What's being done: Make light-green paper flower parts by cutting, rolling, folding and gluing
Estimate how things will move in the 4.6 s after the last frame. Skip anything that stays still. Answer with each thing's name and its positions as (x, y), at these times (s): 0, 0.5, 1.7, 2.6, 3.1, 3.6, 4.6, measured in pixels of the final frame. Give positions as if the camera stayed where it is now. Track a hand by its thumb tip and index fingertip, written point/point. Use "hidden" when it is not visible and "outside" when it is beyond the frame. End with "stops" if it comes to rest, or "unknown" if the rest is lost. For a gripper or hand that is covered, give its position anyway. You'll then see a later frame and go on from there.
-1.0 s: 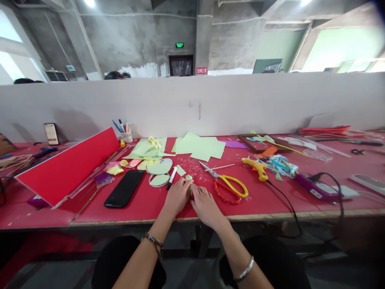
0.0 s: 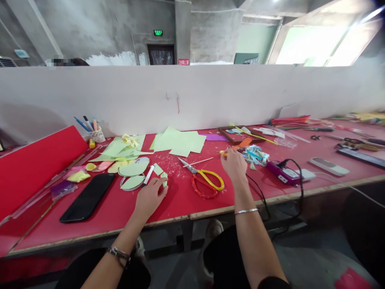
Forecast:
rolled light-green paper cone: (164, 177) (166, 177) (135, 176) (138, 185) (150, 195) (149, 178) (160, 182)
white marker with black cap: (149, 175) (149, 175) hidden hidden (173, 175) (175, 186) hidden
large light-green paper petal cutout: (134, 167) (134, 167) hidden (143, 159) stops
left hand: (165, 186)/(166, 180) (162, 186)/(164, 174) (140, 185)/(142, 188) (138, 198)/(139, 199) (143, 193)/(152, 185) (147, 180)/(152, 176) (159, 184)/(163, 181)
right hand: (222, 156)/(223, 154) (235, 165)/(239, 163) unknown

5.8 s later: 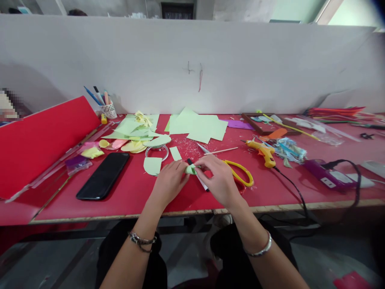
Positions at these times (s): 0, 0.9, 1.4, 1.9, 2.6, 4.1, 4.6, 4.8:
left hand: (187, 173)/(188, 171) (187, 174)/(188, 172) (189, 173)/(190, 167) (188, 174)/(190, 166) (187, 173)/(191, 166) (192, 176)/(193, 163) (189, 178)/(188, 174) (189, 173)/(189, 168)
right hand: (198, 167)/(193, 168) (195, 173)/(191, 169) (201, 172)/(198, 171) (199, 175)/(195, 176) (199, 173)/(195, 172) (202, 168)/(199, 170) (201, 168)/(198, 167) (199, 171)/(196, 159)

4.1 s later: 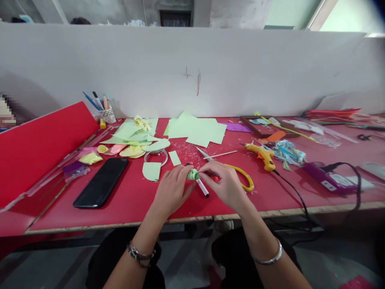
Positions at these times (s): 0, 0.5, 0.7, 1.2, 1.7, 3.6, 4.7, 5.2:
rolled light-green paper cone: (192, 174) (191, 179) (184, 174) (200, 186) (169, 171) hidden (229, 123) (229, 123)
white marker with black cap: (202, 185) (202, 185) (202, 185) (202, 185) (202, 185) (202, 185) (195, 178) (196, 177)
light-green paper sheet: (200, 132) (200, 132) (200, 132) (200, 132) (200, 132) (200, 132) (225, 145) (231, 153)
left hand: (191, 181)/(192, 168) (189, 183)/(188, 179) (188, 179)/(189, 174) (200, 192)/(204, 184) (166, 171)/(164, 186) (188, 171)/(190, 178) (203, 201)/(203, 185) (160, 154)/(166, 147)
right hand: (201, 174)/(199, 176) (200, 174)/(197, 172) (199, 177)/(196, 164) (194, 186)/(193, 176) (201, 181)/(197, 178) (219, 123)/(221, 121) (226, 151)/(229, 144) (233, 165)/(235, 166)

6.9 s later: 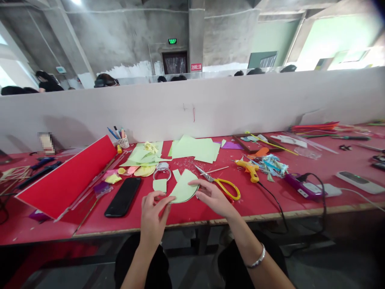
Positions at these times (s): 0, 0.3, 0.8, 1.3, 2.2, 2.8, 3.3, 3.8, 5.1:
large light-green paper petal cutout: (184, 187) (182, 188) (186, 194) (187, 179) (196, 180) (200, 180) (202, 180) (200, 180) (196, 167)
left hand: (168, 202)/(174, 197) (171, 203)/(170, 187) (182, 197)/(182, 196) (181, 176)/(183, 178) (189, 174)/(187, 178) (190, 172)/(192, 180) (193, 172)/(194, 181) (191, 172)/(191, 180) (191, 173)/(192, 173)
right hand: (195, 192)/(189, 185) (195, 189)/(191, 181) (198, 188)/(196, 188) (192, 185)/(187, 186) (195, 174)/(194, 175) (197, 173)/(196, 175) (204, 167)/(204, 177) (200, 172)/(206, 184) (199, 172)/(194, 172)

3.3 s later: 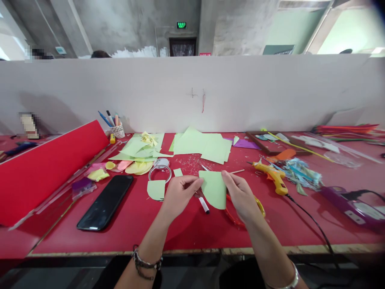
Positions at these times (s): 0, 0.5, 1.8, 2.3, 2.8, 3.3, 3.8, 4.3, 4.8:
large light-green paper petal cutout: (214, 189) (211, 188) (207, 170) (207, 185) (207, 186) (215, 186) (209, 179) (210, 200) (210, 196)
left hand: (204, 178)/(204, 190) (201, 177)/(200, 189) (201, 179)/(201, 178) (199, 181)/(198, 185) (194, 179)/(190, 196) (204, 184)/(194, 198) (200, 181)/(191, 196) (203, 189)/(200, 198) (202, 187)/(198, 199)
right hand: (221, 171)/(218, 186) (215, 179)/(222, 196) (213, 179)/(205, 177) (224, 181)/(213, 168) (216, 178)/(214, 183) (226, 172)/(228, 190) (220, 177)/(227, 194) (209, 191)/(205, 196) (226, 185)/(222, 190)

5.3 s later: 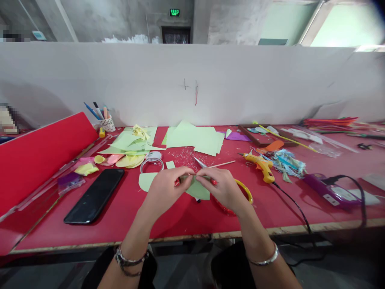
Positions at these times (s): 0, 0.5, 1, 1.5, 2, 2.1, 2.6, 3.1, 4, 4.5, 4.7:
large light-green paper petal cutout: (198, 189) (209, 182) (193, 178) (192, 189) (186, 173) (189, 173) (186, 181) (185, 185) (184, 176) (178, 165) (179, 166)
large light-green paper petal cutout: hidden hidden hidden hidden hidden hidden (199, 192) (199, 192) (207, 178) (205, 168) (205, 170)
left hand: (192, 177)/(194, 178) (163, 167)/(165, 170) (183, 171)/(176, 186) (189, 179)/(181, 192) (175, 165)/(176, 176) (178, 165)/(180, 159) (187, 177)/(196, 176) (190, 171)/(189, 178) (181, 171)/(179, 171) (174, 163)/(168, 180) (173, 163)/(163, 179)
right hand: (196, 178)/(194, 183) (210, 169)/(210, 177) (203, 175)/(204, 182) (199, 178)/(197, 181) (196, 176)/(197, 185) (196, 175)/(201, 185) (192, 181)/(209, 192) (197, 176)/(206, 189) (208, 168)/(216, 182) (208, 165)/(215, 183) (207, 166)/(214, 186)

